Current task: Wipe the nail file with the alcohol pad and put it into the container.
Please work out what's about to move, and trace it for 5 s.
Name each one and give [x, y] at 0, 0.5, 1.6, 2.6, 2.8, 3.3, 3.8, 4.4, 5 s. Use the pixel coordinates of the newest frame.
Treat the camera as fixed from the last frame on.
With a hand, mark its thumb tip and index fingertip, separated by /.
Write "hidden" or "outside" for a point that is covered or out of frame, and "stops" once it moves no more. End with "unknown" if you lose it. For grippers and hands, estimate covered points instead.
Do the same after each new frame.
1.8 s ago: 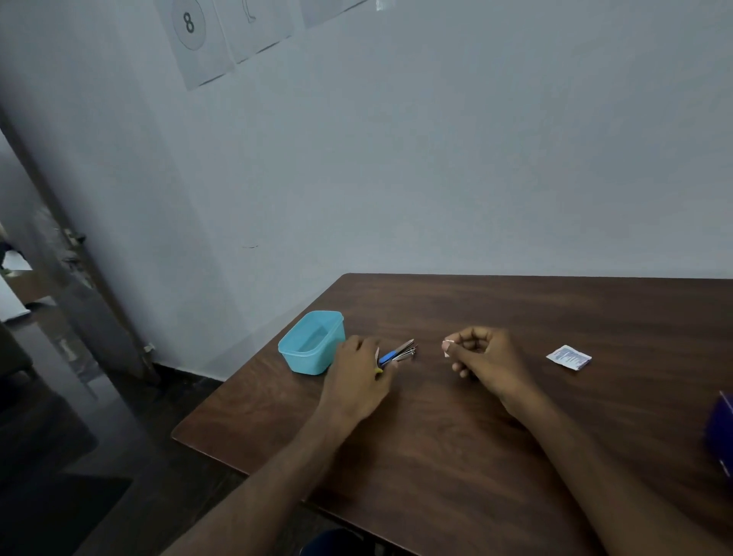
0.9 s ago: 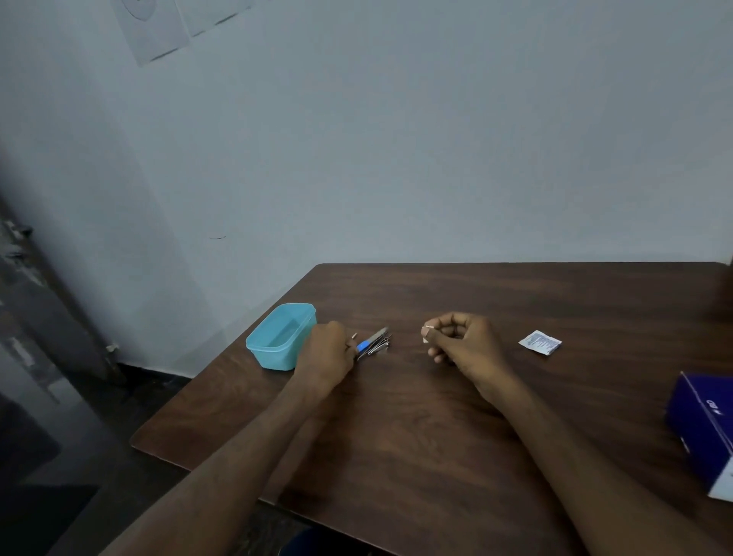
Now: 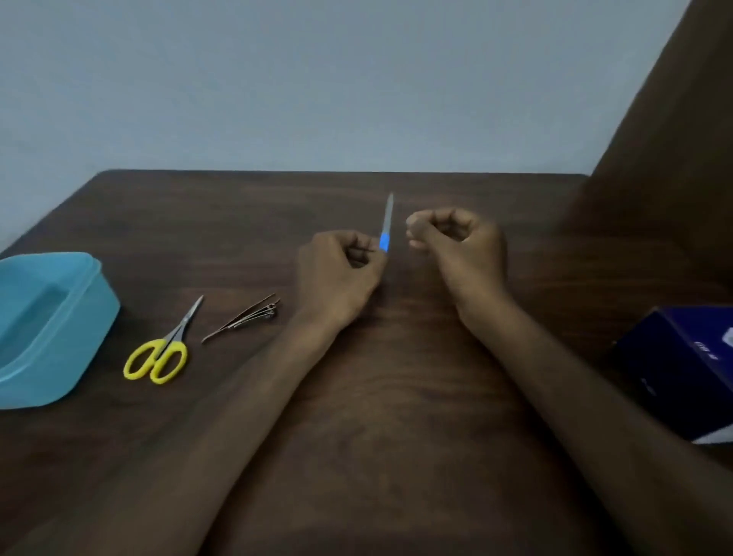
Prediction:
metal nail file with blue handle: [387, 227] [396, 233] [405, 248] [413, 244] [414, 247] [411, 242] [408, 249] [407, 251] [405, 223]
small white alcohol pad: [410, 222] [394, 238] [407, 241] [420, 235] [425, 226] [424, 226] [410, 245] [420, 226] [422, 224]
left hand: [379, 252]/[379, 256] [390, 243]/[386, 258] [394, 258]/[395, 261] [395, 266]/[400, 263] [396, 269]/[400, 266] [394, 261]/[398, 260] [398, 261]/[399, 261] [394, 278]/[392, 277] [393, 245]/[396, 247]
right hand: [412, 221]/[416, 224] [402, 237]/[398, 227] [410, 237]/[411, 207] [426, 236]/[429, 219] [426, 223]/[433, 211] [430, 229]/[433, 213] [414, 244]/[414, 227] [423, 227]/[431, 210] [425, 225]/[444, 214]

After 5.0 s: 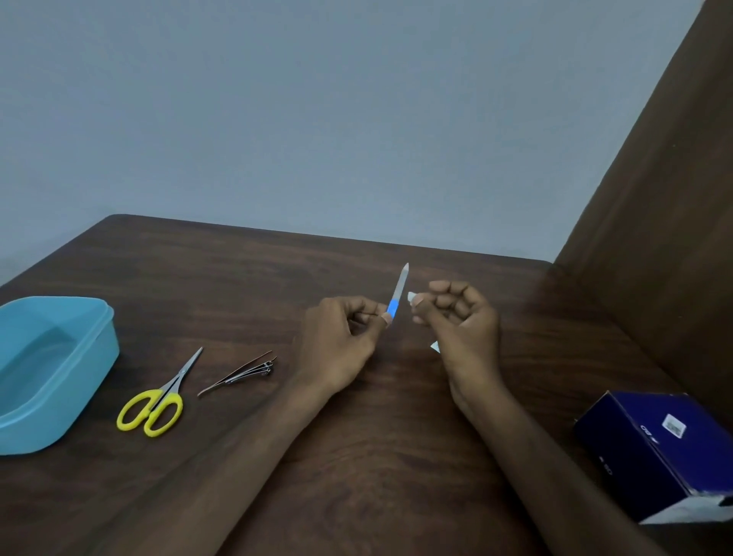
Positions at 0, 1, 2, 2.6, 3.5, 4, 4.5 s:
metal nail file with blue handle: [397, 295] [402, 295] [404, 299] [392, 287] [372, 290] [364, 296] [370, 302]
small white alcohol pad: [412, 297] [405, 289] [418, 286] [390, 305] [382, 310] [403, 292] [403, 295]
left hand: [386, 313]/[388, 315] [387, 311]/[393, 321] [384, 313]/[396, 323] [382, 304]/[383, 311] [371, 280]/[371, 284] [358, 279]/[362, 295] [365, 282]/[366, 304]
right hand: [415, 298]/[432, 290] [406, 297]/[415, 289] [416, 293]/[424, 278] [391, 304]/[406, 288] [384, 308]/[382, 307] [399, 296]/[408, 295] [401, 293]/[413, 297]

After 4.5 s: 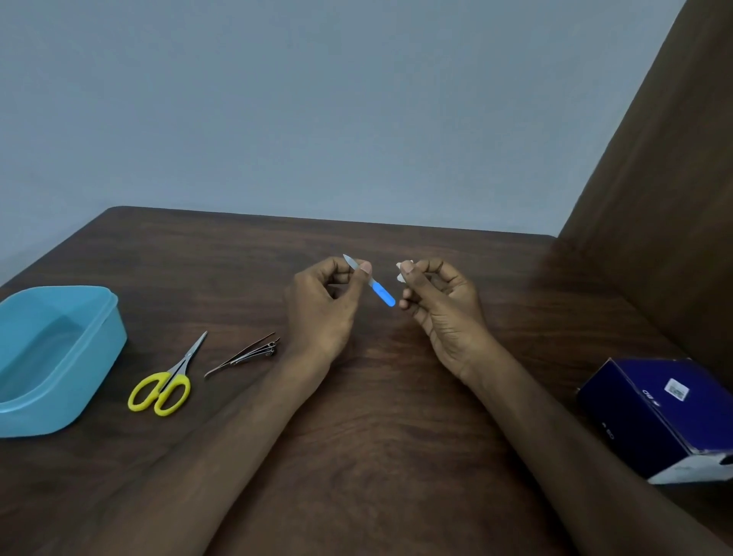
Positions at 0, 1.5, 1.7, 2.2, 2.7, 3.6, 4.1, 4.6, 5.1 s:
metal nail file with blue handle: [370, 281] [367, 275] [360, 274] [375, 269] [390, 272] [400, 281] [404, 282] [402, 284] [408, 284]
small white alcohol pad: [402, 273] [380, 301] [381, 306] [387, 282] [397, 275] [420, 266] [412, 268] stops
left hand: [364, 261]/[366, 283] [365, 259]/[370, 276] [356, 254]/[352, 258] [373, 262]/[370, 265] [380, 271]/[380, 262] [393, 285]/[397, 279] [393, 288]/[399, 283] stops
right hand: [400, 271]/[413, 274] [374, 300]/[380, 274] [374, 307]/[378, 275] [390, 283]/[387, 281] [402, 275]/[405, 264] [414, 262]/[432, 261] [409, 267]/[415, 265] [407, 268]/[421, 258] [413, 260]/[427, 255]

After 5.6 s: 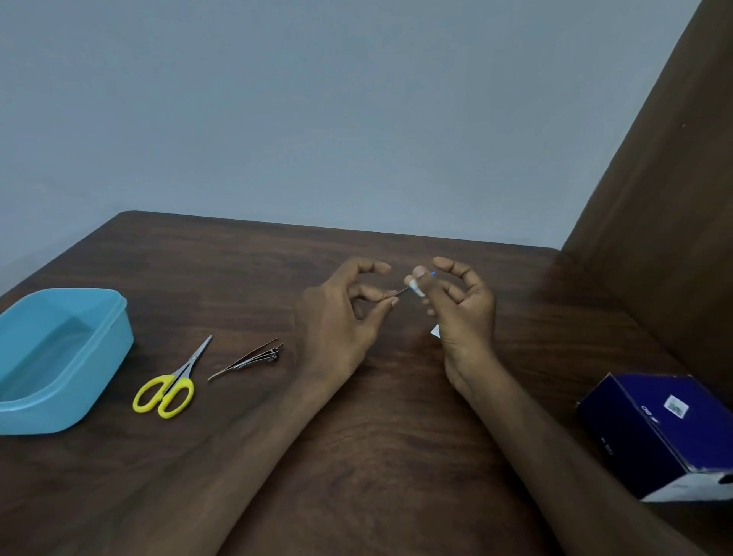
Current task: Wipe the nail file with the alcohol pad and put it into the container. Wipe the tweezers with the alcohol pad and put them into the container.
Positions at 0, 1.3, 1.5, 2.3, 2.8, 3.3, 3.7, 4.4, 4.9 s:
metal nail file with blue handle: [407, 289] [411, 294] [407, 291] [412, 294] [391, 283] [379, 286] [234, 270] [60, 348] hidden
small white alcohol pad: [416, 285] [426, 275] [426, 273] [431, 278] [409, 289] [386, 303] [341, 339] stops
light blue plastic container: [58, 359] [58, 359] [58, 359] [58, 359] [58, 359] [58, 359] [58, 359] [58, 359] [81, 367]
left hand: [396, 298]/[385, 272] [400, 296]/[408, 299] [384, 278]/[403, 303] [399, 299]/[404, 303] [386, 291]/[387, 293] [371, 300]/[373, 297] [230, 274]/[211, 282] [48, 355]/outside [112, 313]/[106, 310]
right hand: [417, 271]/[432, 265] [427, 266]/[422, 276] [426, 263]/[423, 270] [435, 263]/[417, 271] [414, 272]/[402, 282] [384, 300]/[384, 299] [336, 349]/[341, 333] [335, 349]/[344, 342] [336, 340]/[344, 343]

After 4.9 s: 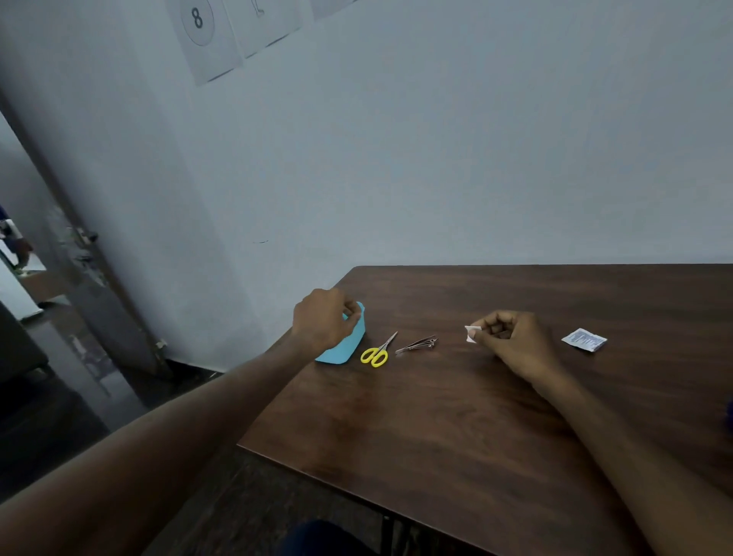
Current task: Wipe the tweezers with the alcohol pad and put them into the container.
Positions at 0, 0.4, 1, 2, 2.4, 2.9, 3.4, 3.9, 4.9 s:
small white alcohol pad: [472, 334] [473, 334] [473, 334] [472, 334] [476, 330] [484, 324] [507, 305] [511, 302] [511, 309]
metal tweezers: [413, 345] [413, 345] [413, 345] [409, 336] [439, 314] [440, 312] [503, 299] [519, 305] [525, 299]
light blue plastic container: [341, 335] [358, 330] [347, 329] [337, 328] stops
left hand: [354, 309]/[351, 309] [361, 311]/[354, 317] [366, 327]/[343, 320] [388, 330]/[390, 333] [422, 321]/[427, 325] [430, 323]/[433, 325] [495, 311]/[497, 315] [502, 317]/[507, 321] [482, 309]/[493, 290]
right hand: [467, 332]/[473, 333] [467, 332]/[474, 334] [467, 331]/[473, 334] [469, 334]/[474, 333] [472, 328]/[478, 332] [481, 322]/[485, 323] [511, 306]/[512, 307] [512, 298]/[511, 306] [509, 307]/[514, 298]

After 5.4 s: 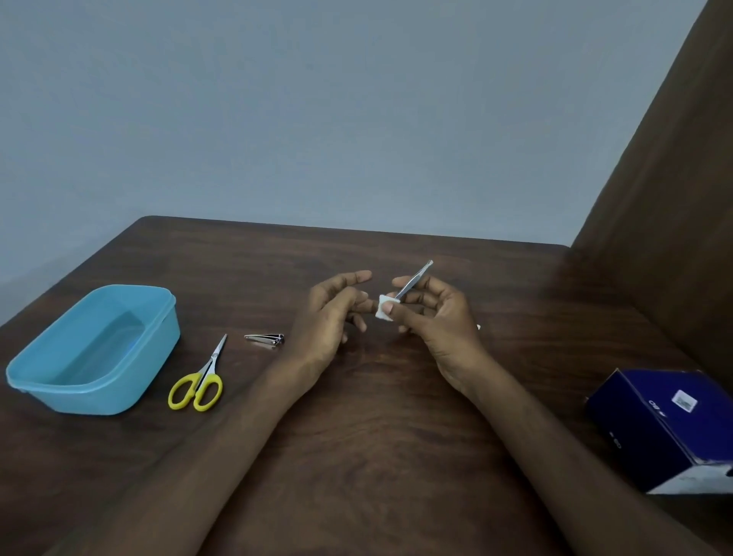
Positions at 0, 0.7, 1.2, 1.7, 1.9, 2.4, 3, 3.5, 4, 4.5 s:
small white alcohol pad: [387, 307] [421, 278] [410, 284] [408, 283] [428, 272] [398, 299] [399, 292] [423, 275] [427, 272] [433, 267]
left hand: [356, 295]/[371, 276] [379, 306]/[382, 285] [390, 308]/[388, 296] [382, 306]/[392, 299] [382, 307]/[394, 299] [383, 307]/[389, 300] [377, 302]/[382, 286] [385, 307]/[397, 300] [385, 300]/[388, 314] [388, 305]/[390, 314]
right hand: [386, 305]/[395, 285] [420, 276]/[403, 286] [411, 281]/[400, 289] [412, 282]/[399, 284] [425, 274]/[401, 285] [397, 297]/[398, 284] [400, 289]/[396, 288] [423, 272]/[399, 283] [428, 272]/[417, 273] [434, 268]/[431, 269]

